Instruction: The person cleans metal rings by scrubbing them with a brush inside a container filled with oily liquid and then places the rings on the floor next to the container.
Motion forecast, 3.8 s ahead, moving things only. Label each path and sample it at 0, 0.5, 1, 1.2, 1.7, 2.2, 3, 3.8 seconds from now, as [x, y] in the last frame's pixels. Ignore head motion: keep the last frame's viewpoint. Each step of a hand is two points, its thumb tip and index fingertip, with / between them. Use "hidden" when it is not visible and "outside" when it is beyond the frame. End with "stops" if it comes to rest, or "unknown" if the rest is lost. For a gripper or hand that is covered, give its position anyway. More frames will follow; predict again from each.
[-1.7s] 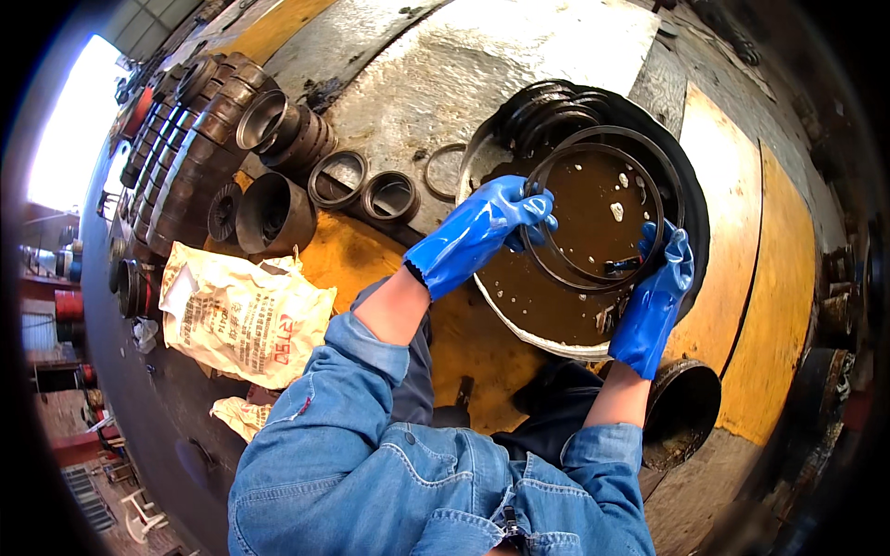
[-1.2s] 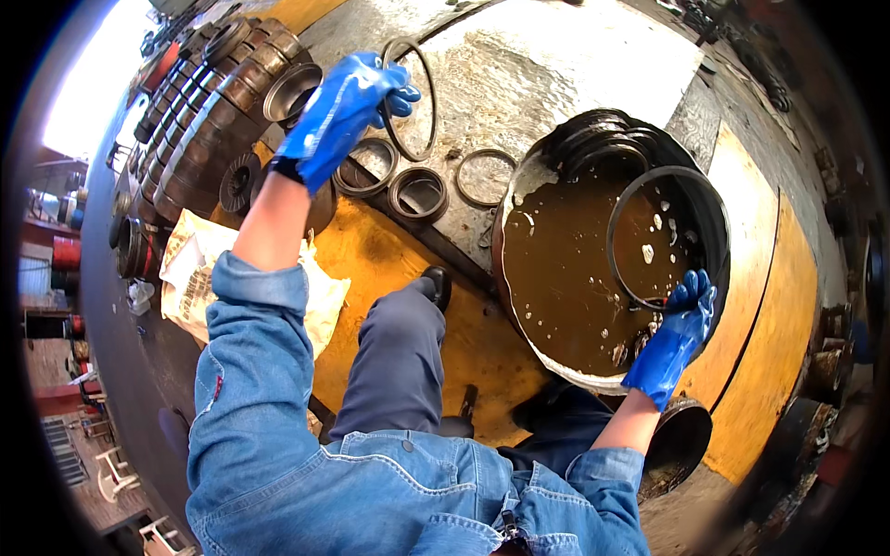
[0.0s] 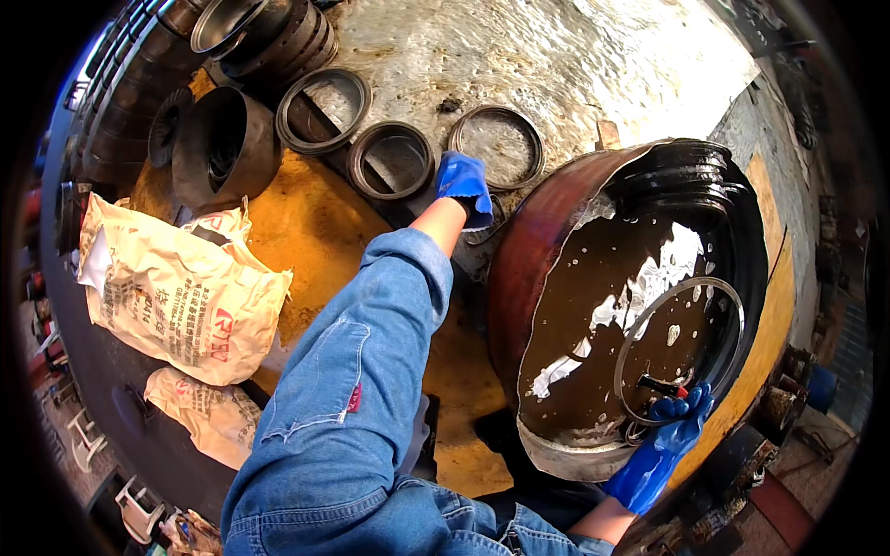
flat silvery metal ring: [680, 350] [673, 348] [663, 321] [660, 305] [687, 335] [401, 151] [313, 112] [326, 110]
left hand: [472, 183]/[467, 180] [475, 189]/[472, 182] [550, 107]/[542, 123] [648, 313]/[622, 293] [667, 375]/[657, 371] [343, 133]/[370, 119] [306, 151]/[317, 145] [314, 139]/[308, 133]
right hand: [711, 401]/[708, 384] [708, 399]/[704, 384] [693, 376]/[689, 356] [695, 358]/[690, 342] [701, 348]/[697, 327] [685, 345]/[673, 324] [566, 415]/[562, 401] [565, 420]/[563, 407]

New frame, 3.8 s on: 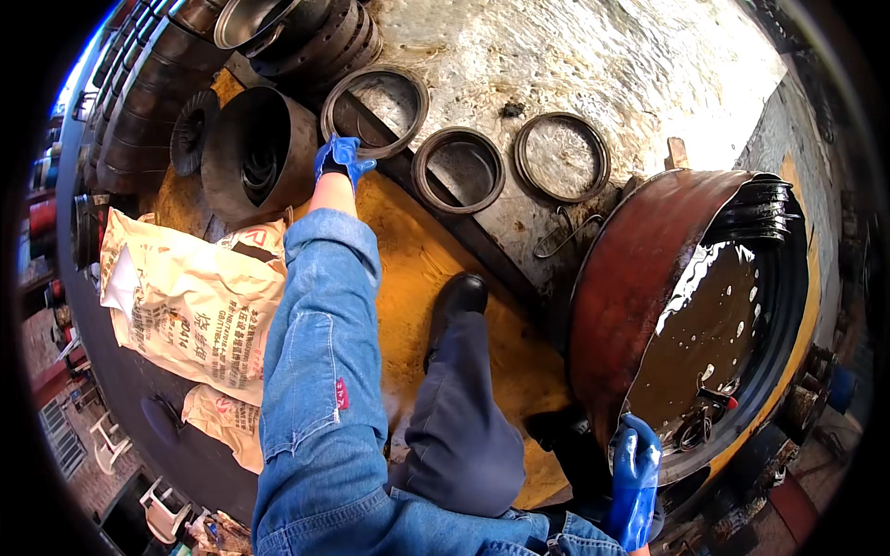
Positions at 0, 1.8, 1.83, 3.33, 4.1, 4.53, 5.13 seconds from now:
brush with red-tipped black handle: [715, 398] [715, 398] [715, 398] [703, 437] [686, 405] [689, 417] [682, 416]
left hand: [362, 143]/[353, 137] [366, 227]/[374, 231] [365, 230]/[375, 233] [660, 396]/[683, 364] [741, 226]/[742, 198] [744, 188]/[753, 167] [745, 161]/[749, 145]
right hand: [630, 431]/[628, 418] [633, 415]/[629, 401] [633, 414]/[631, 400] [709, 429]/[717, 411] [686, 400]/[677, 399] [682, 412]/[681, 409] [674, 413]/[671, 411]

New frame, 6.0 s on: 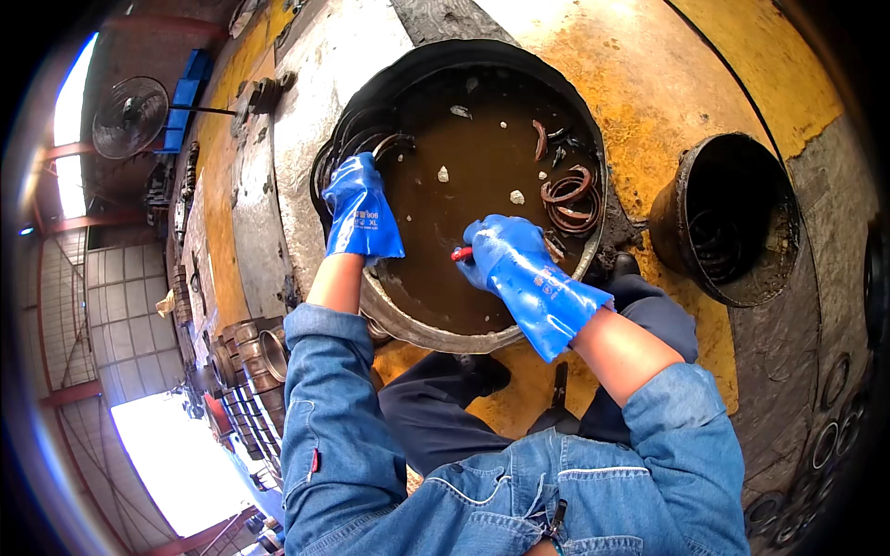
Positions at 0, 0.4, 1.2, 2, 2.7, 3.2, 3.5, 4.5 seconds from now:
brush with red-tipped black handle: [466, 254] [462, 255] [497, 201] [451, 219] [432, 255] [488, 309] [478, 236] [465, 256]
pair of oily metal rings: [381, 170] [386, 184] [445, 277] [444, 272] [452, 266] [441, 273] [444, 271] [434, 269]
left hand: [370, 175]/[364, 163] [376, 179]/[369, 174] [420, 274]/[422, 268] [425, 276]/[430, 259] [388, 241]/[422, 240] [407, 263]/[423, 251] [396, 251]/[422, 245] [410, 248]/[422, 245]
right hand: [467, 267]/[480, 257] [470, 266]/[485, 258] [491, 214]/[506, 208] [436, 225]/[444, 231] [412, 265]/[412, 257] [484, 313]/[479, 308] [465, 242]/[478, 249] [449, 260]/[460, 271]

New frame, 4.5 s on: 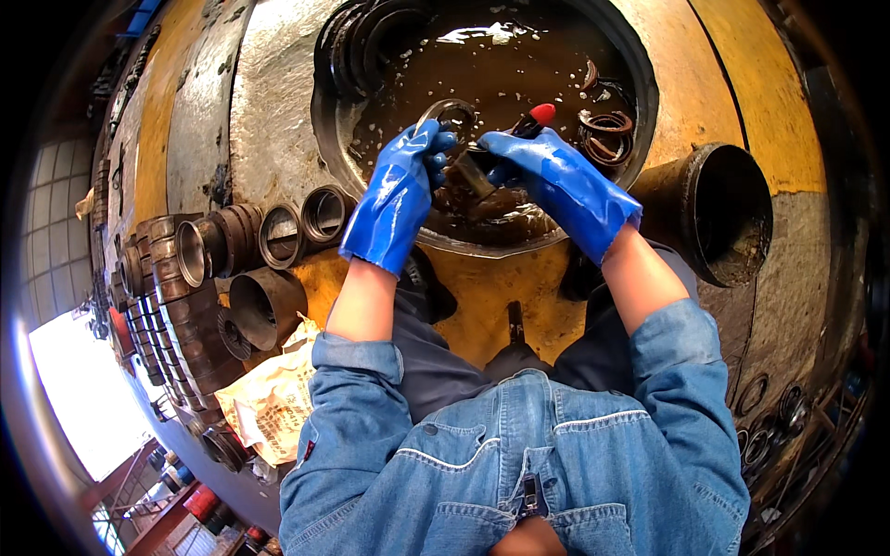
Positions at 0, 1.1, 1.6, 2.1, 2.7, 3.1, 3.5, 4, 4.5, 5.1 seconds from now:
brush with red-tipped black handle: [503, 146] [482, 161] [515, 103] [536, 100] [529, 118] [489, 141] [495, 158] [497, 137] [450, 201] [483, 209]
pair of oily metal rings: [448, 156] [433, 140] [431, 130] [417, 130] [415, 122] [458, 138] [461, 146] [444, 155] stops
left hand: [429, 124]/[440, 127] [408, 123]/[423, 122] [423, 133]/[416, 125] [363, 129]/[372, 121] [356, 120]/[372, 110] [433, 120]/[448, 119] [442, 130]/[453, 134] [404, 123]/[434, 133] [377, 111]/[441, 121] [437, 129]/[448, 134]
right hand: [491, 142]/[486, 162] [474, 162]/[484, 172] [488, 105]/[482, 114] [531, 78]/[528, 83] [513, 121]/[522, 124] [486, 154]/[493, 149] [481, 175]/[481, 177] [481, 140]/[491, 144] [456, 196]/[426, 175] [489, 212]/[488, 207]

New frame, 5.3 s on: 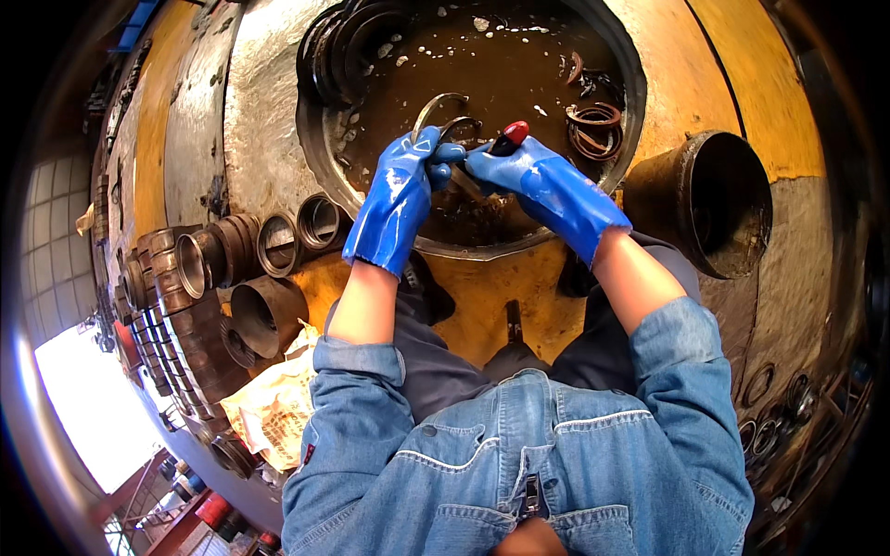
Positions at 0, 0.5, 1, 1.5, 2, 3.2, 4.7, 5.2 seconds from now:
brush with red-tipped black handle: [488, 157] [470, 143] [498, 87] [481, 127] [494, 155] [529, 112] [540, 107] [460, 161]
pair of oily metal rings: [446, 150] [426, 143] [413, 150] [412, 144] [387, 125] [436, 149] [490, 147] [442, 183]
left hand: [430, 130]/[443, 136] [403, 129]/[418, 128] [344, 127]/[387, 128] [332, 146]/[390, 145] [315, 117]/[359, 102] [401, 131]/[439, 158] [454, 126]/[451, 120] [404, 141]/[411, 129]
right hand: [473, 169]/[479, 179] [463, 136]/[460, 123] [481, 96]/[471, 79] [463, 129]/[460, 136] [490, 132]/[483, 138] [514, 108]/[524, 124] [496, 116]/[495, 125] [431, 166]/[446, 184]

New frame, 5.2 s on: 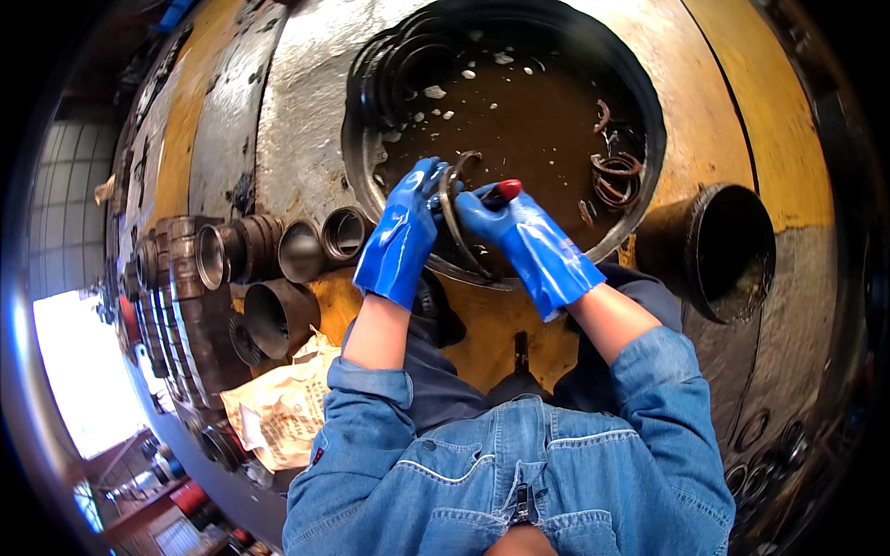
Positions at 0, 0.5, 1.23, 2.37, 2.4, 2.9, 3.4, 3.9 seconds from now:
brush with red-tipped black handle: [488, 197] [507, 173] [542, 159] [513, 240] [518, 232] [506, 144] [540, 159] [580, 147]
pair of oily metal rings: [469, 215] [462, 228] [482, 201] [463, 189] [463, 188] [454, 186] [480, 182] [478, 184]
left hand: [439, 172]/[445, 162] [436, 197]/[444, 192] [482, 202]/[483, 183] [435, 162]/[456, 162] [438, 164]/[457, 163] [457, 185]/[463, 176] [481, 187]/[484, 189] [485, 186]/[494, 177]
right hand: [462, 199]/[473, 217] [495, 181]/[505, 191] [525, 162]/[537, 170] [517, 238]/[518, 232] [519, 229]/[523, 226] [485, 150]/[491, 163] [526, 159]/[536, 173] [570, 143]/[570, 158]

